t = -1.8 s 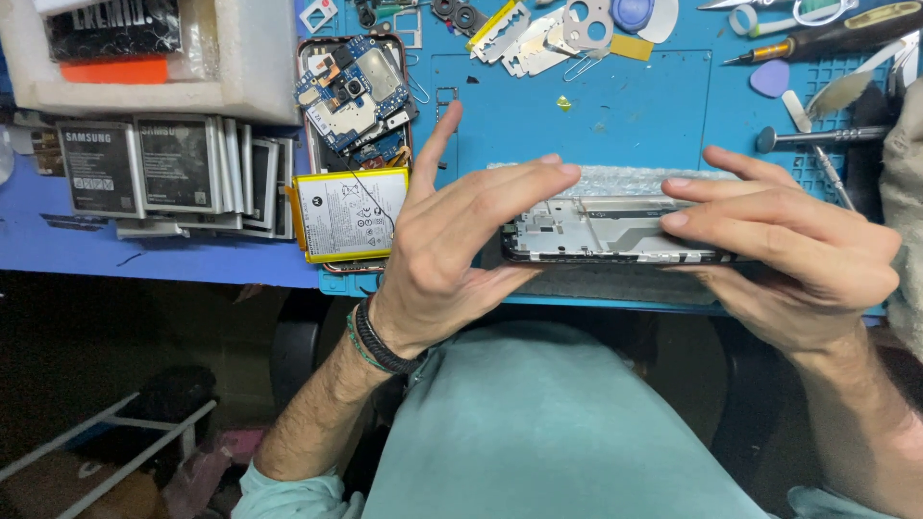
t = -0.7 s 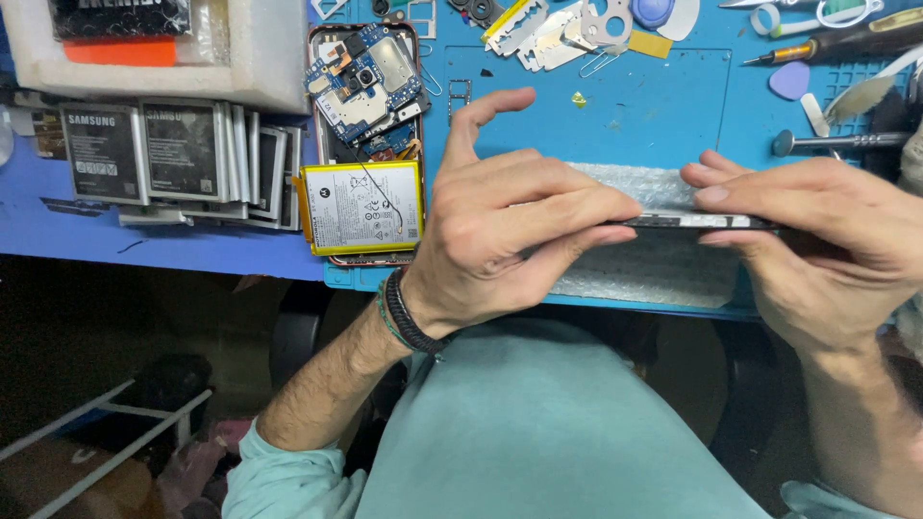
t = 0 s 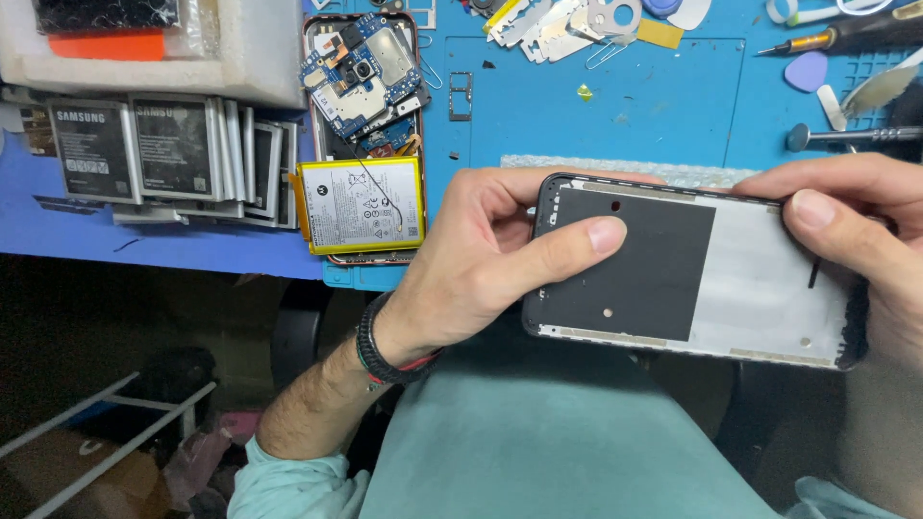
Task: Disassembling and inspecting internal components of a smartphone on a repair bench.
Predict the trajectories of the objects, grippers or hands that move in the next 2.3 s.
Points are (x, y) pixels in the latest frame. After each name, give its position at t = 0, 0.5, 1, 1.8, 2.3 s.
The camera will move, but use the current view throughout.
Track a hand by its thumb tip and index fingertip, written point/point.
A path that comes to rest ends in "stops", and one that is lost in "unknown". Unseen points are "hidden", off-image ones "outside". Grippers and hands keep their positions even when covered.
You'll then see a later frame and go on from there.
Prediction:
black and silver smartphone midframe: (695, 270) (678, 260) (680, 235) (696, 203) (714, 186)
left hand: (614, 231)/(639, 211) (630, 242)/(642, 205) (675, 240)/(666, 210) (733, 223)/(690, 190) (718, 179)/(679, 208)
right hand: (793, 204)/(755, 188) (770, 220)/(751, 200) (702, 244)/(698, 210) (743, 214)/(750, 188) (809, 169)/(753, 169)

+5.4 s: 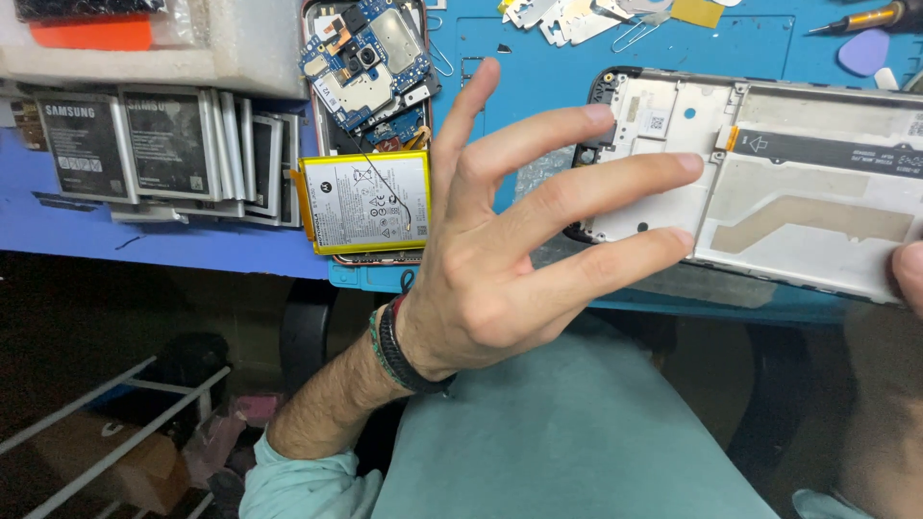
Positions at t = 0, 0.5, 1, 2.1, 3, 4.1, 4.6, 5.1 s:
black and silver smartphone midframe: (757, 180) (735, 221) (708, 223) (718, 207) (728, 214) (744, 202) (704, 185) (704, 189)
left hand: (647, 224)/(681, 236) (656, 253)/(659, 228) (618, 237)/(600, 208) (515, 177)/(612, 162) (491, 170)/(571, 172) (656, 221)/(734, 205) (569, 205)/(654, 78) (657, 221)/(652, 104)

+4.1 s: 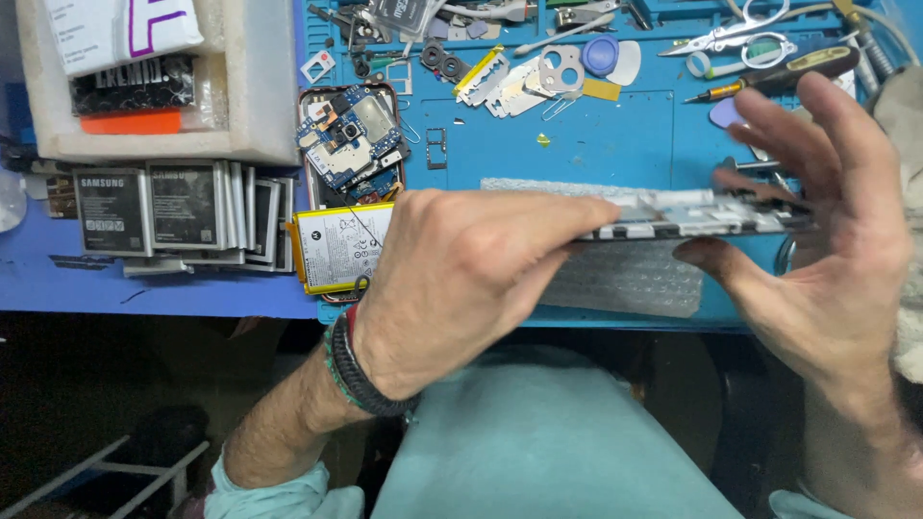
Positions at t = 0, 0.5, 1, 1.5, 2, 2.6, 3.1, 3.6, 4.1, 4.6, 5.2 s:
black and silver smartphone midframe: (627, 216) (608, 210) (609, 213) (603, 221) (605, 220) (607, 217) (616, 214) (614, 222) (614, 228) (606, 243) (606, 242)
left hand: (565, 233)/(610, 215) (509, 231)/(548, 133) (575, 238)/(551, 151) (541, 235)/(418, 100) (550, 244)/(502, 141) (579, 224)/(590, 203) (583, 198)/(588, 198) (586, 199)/(588, 213) (595, 236)/(597, 215) (590, 243)/(584, 235) (583, 236)/(586, 235)
right hand: (678, 245)/(806, 82) (732, 221)/(695, 198) (723, 215)/(690, 200) (724, 228)/(690, 197) (724, 228)/(692, 197) (627, 237)/(627, 201) (636, 208)/(641, 195) (635, 213)/(649, 203) (635, 222)/(643, 209) (623, 243)/(626, 229) (630, 239)/(634, 225)

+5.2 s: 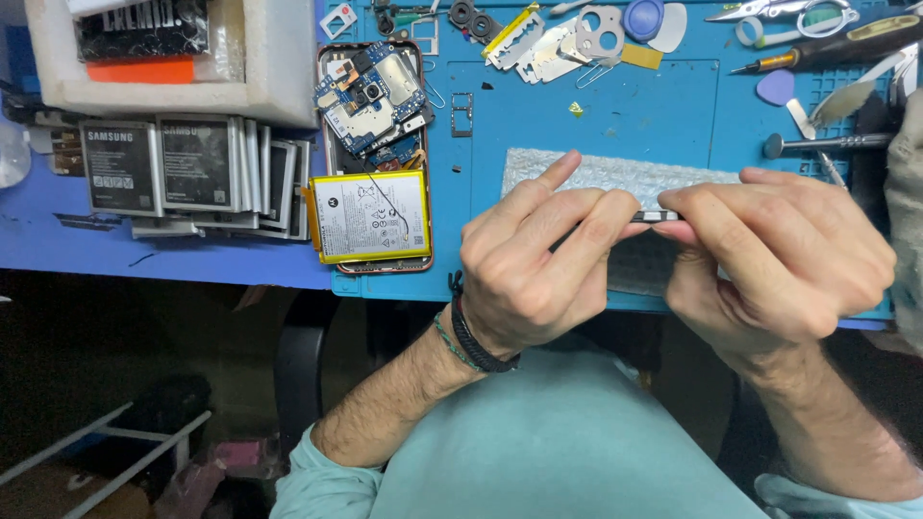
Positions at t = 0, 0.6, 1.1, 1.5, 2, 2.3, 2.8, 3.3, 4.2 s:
black and silver smartphone midframe: (649, 215) (657, 186) (645, 192) (643, 188) (646, 179) (660, 175) (672, 170) (652, 170) (655, 177)
left hand: (629, 205)/(630, 206) (624, 203)/(634, 186) (556, 219)/(491, 100) (532, 184)/(496, 109) (553, 187)/(573, 149) (564, 175)/(587, 160) (548, 167)/(572, 170) (547, 185)/(575, 168) (632, 176)/(654, 165)
right hand: (676, 212)/(676, 199) (758, 178)/(755, 133) (773, 199)/(744, 154) (761, 191)/(741, 155) (737, 206)/(755, 148) (751, 187)/(753, 155) (788, 154)/(776, 150) (724, 194)/(764, 144) (692, 202)/(703, 151)

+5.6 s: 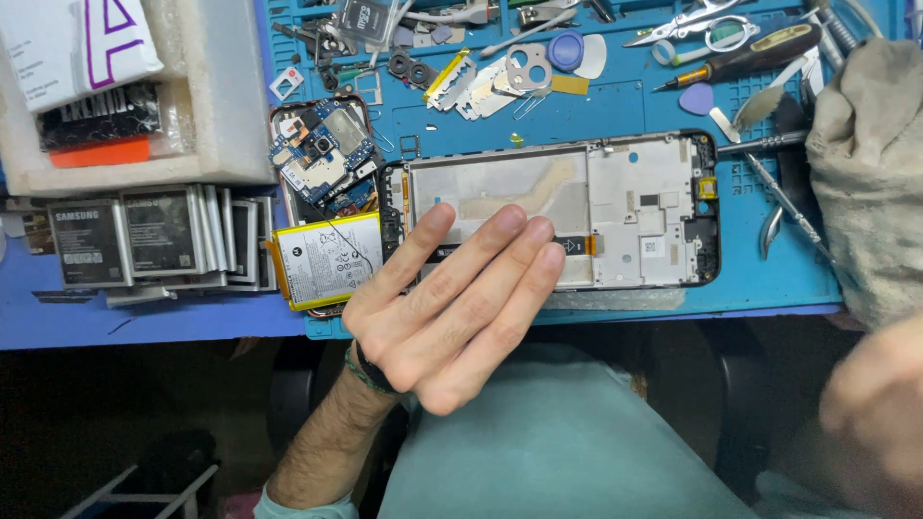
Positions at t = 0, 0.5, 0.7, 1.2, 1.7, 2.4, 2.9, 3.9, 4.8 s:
black and silver smartphone midframe: (548, 213) (543, 217) (535, 217) (547, 255) (678, 234) (560, 268) (564, 247) (604, 236) (604, 236)
left hand: (533, 286)/(560, 251) (531, 292)/(556, 253) (528, 295)/(552, 251) (530, 334)/(563, 291) (564, 496)/(606, 464) (410, 362)/(433, 347) (438, 347)/(464, 326) (400, 382)/(431, 364) (338, 295)/(310, 268)

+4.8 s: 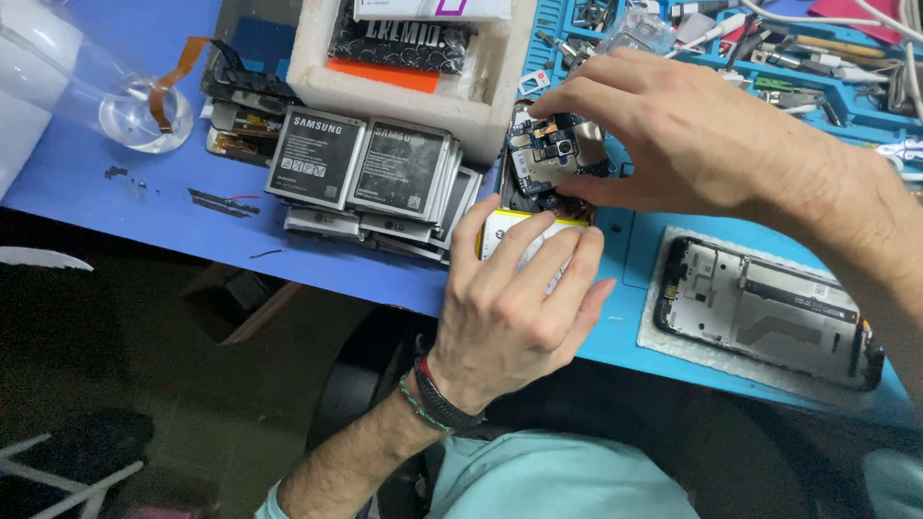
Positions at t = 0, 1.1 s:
blue phone motherboard with metal shields: (557, 148) (782, 230)
left hand: (607, 272)/(594, 234) outside/(893, 179)
right hand: (564, 185)/(543, 113) outside/(871, 195)

